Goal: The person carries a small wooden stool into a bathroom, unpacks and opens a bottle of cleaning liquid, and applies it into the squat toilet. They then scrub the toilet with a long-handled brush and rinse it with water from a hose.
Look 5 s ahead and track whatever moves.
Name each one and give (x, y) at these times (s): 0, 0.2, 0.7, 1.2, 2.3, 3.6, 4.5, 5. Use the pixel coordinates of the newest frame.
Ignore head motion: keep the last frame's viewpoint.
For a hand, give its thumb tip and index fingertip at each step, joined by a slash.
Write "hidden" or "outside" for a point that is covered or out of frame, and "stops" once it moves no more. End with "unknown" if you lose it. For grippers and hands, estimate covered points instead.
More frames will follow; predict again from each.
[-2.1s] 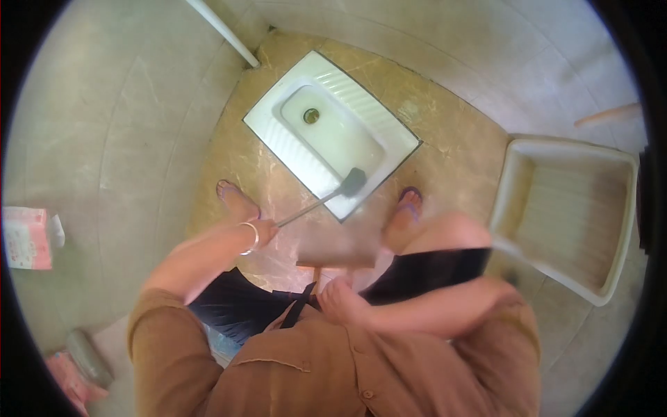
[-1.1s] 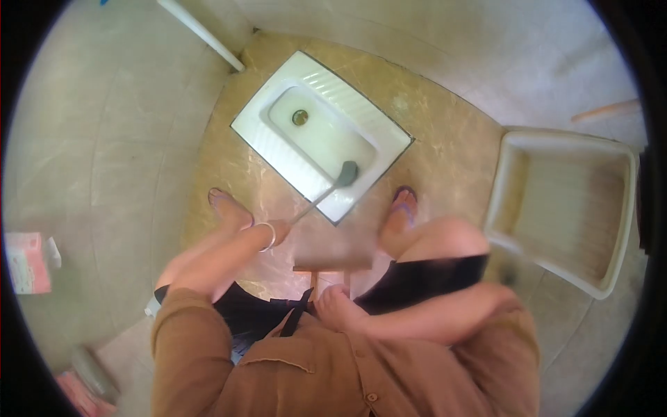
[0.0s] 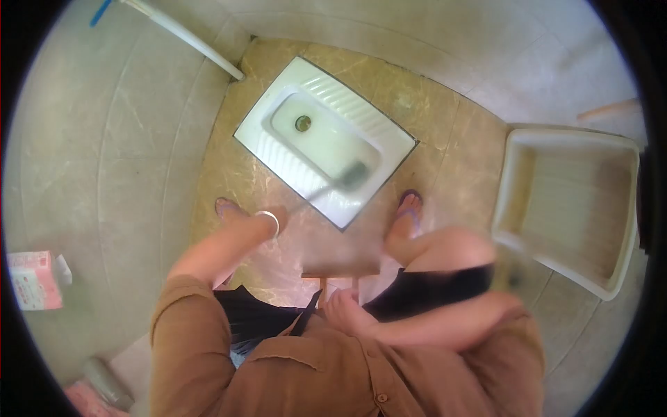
long-handled grey-green toilet brush: (323, 191) (347, 191) (337, 166) (350, 185) (313, 123) (290, 202) (332, 183) (320, 141)
left hand: (285, 219)/(280, 217) (324, 228)/(319, 232) (333, 201)/(337, 216) (337, 232)/(336, 240) (285, 155)/(279, 156) (301, 259)/(299, 252) (221, 304)/(240, 282) (217, 291)/(234, 270)
right hand: (339, 309)/(342, 298) (339, 307)/(342, 298) (339, 303)/(339, 291) (335, 309)/(339, 297) (339, 303)/(337, 293) (302, 259)/(308, 251) (362, 216)/(365, 211) (355, 155)/(347, 147)

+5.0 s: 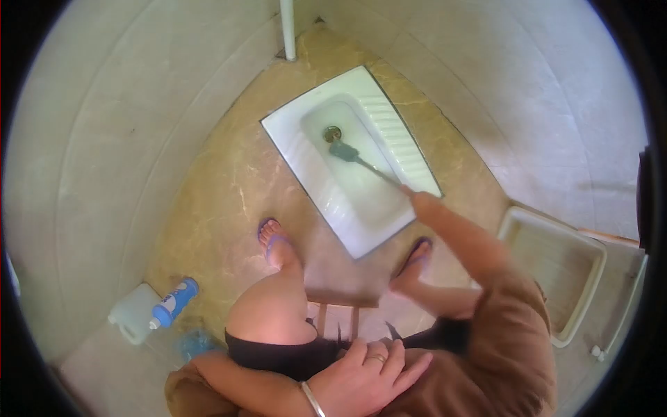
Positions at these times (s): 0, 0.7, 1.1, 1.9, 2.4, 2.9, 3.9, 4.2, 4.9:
long-handled grey-green toilet brush: (377, 172) (346, 175) (324, 156) (407, 234) (415, 241) (419, 240) (422, 221) (413, 221) (410, 222)
left hand: (399, 381)/(430, 355) (386, 396)/(419, 371) (373, 377)/(399, 350) (366, 197)/(401, 127) unknown
right hand: (413, 200)/(403, 188) (367, 197)/(360, 189) (328, 171)/(322, 169) (447, 285)/(441, 265) (457, 279)/(456, 263) (452, 282)/(453, 264) (455, 263)/(456, 248) (447, 263)/(446, 246) (442, 271)/(445, 250)

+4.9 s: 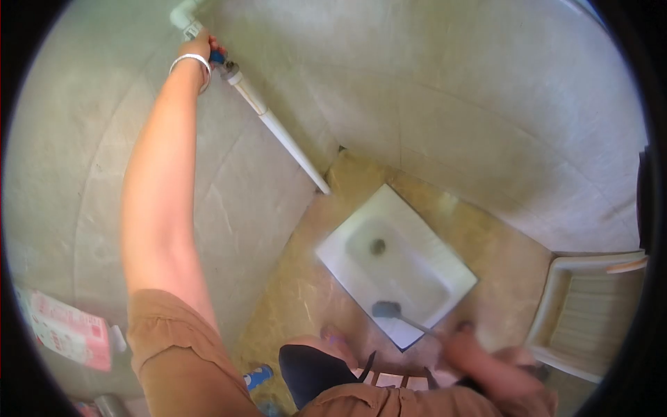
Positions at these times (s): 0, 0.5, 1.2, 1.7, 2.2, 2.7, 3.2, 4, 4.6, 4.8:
long-handled grey-green toilet brush: (414, 324) (417, 331) (444, 337) (438, 335) (401, 350) (389, 340) (395, 349) (381, 340) (414, 317) (396, 297)
left hand: (208, 32)/(212, 41) (223, 79)/(216, 75) unknown
right hand: (441, 358)/(446, 341) (439, 358)/(446, 341) (473, 350)/(471, 341) (468, 343)/(456, 335) (429, 381)/(424, 371) (420, 374)/(414, 364) (418, 388)/(415, 375) (409, 370)/(405, 357) (425, 340)/(428, 331) (410, 320)/(412, 310)

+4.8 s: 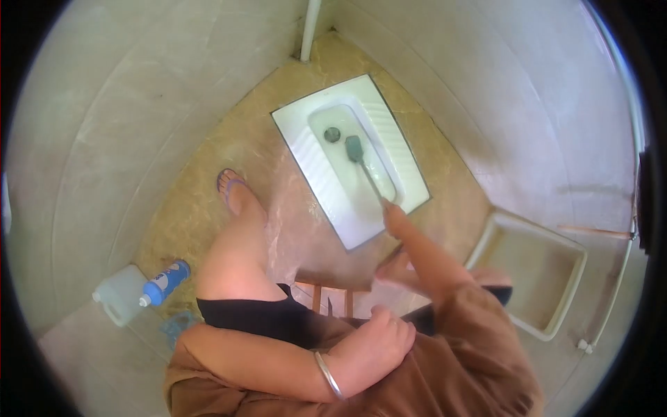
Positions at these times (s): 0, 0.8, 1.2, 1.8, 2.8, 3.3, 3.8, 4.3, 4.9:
long-handled grey-green toilet brush: (371, 182) (332, 213) (317, 186) (363, 116) (448, 185) (428, 124) (419, 145) (448, 189) (447, 174)
left hand: (392, 343)/(400, 326) (393, 354)/(402, 336) (379, 344)/(388, 325) (387, 321)/(399, 293) (410, 323)/(423, 297) (414, 322)/(421, 301) (414, 325)/(431, 304) (389, 317)/(407, 301) unknown
right hand: (385, 212)/(385, 203) (369, 254)/(361, 238) (357, 215)/(347, 196) (374, 149)/(374, 131) (479, 212)/(468, 196) (444, 154)/(440, 140) (437, 179)/(432, 166) (470, 223)/(465, 206) (468, 209)/(462, 194)

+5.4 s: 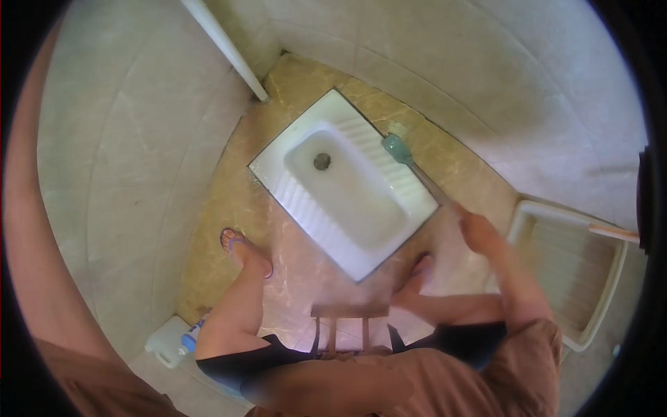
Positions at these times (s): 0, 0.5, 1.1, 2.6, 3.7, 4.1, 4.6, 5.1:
long-handled grey-green toilet brush: (430, 183) (431, 185) (432, 202) (333, 199) (319, 167) (329, 192) (330, 193) (312, 196)
right hand: (466, 224)/(460, 205) (465, 225)/(459, 204) (457, 231)/(452, 211) (358, 217)/(354, 206) (333, 173)/(327, 173) (347, 207)/(345, 200) (353, 209)/(352, 200) (327, 222)/(323, 215)

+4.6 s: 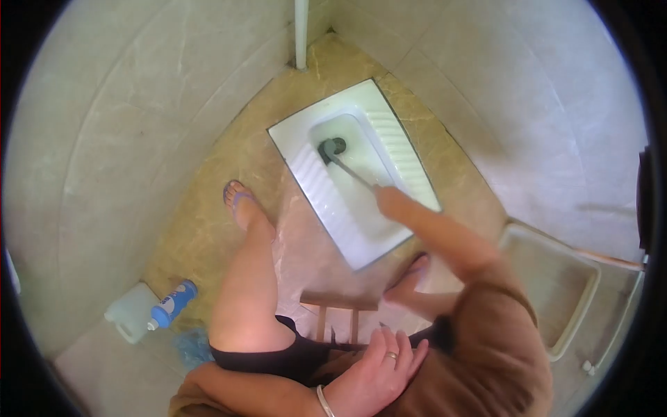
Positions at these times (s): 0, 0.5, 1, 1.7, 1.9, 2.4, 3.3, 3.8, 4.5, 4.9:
long-handled grey-green toilet brush: (356, 177) (336, 176) (384, 213) (400, 197) (408, 239) (379, 227) (388, 242) (423, 255) (403, 208) (359, 144)
left hand: (407, 368)/(422, 337) (413, 354)/(426, 326) (419, 388)/(437, 364) (411, 401)/(435, 376) (401, 405)/(426, 380) (386, 398)/(408, 380) (388, 369)/(391, 360) (380, 365)/(386, 353) (391, 373)/(407, 358) (382, 354)/(382, 345)
right hand: (379, 198)/(377, 189) (347, 206)/(343, 198) (420, 242)/(412, 230) (425, 226)/(422, 209) (423, 265)/(424, 253) (396, 258)/(392, 238) (371, 268)/(383, 253) (429, 288)/(429, 268) (418, 233)/(415, 218) (375, 160)/(371, 153)

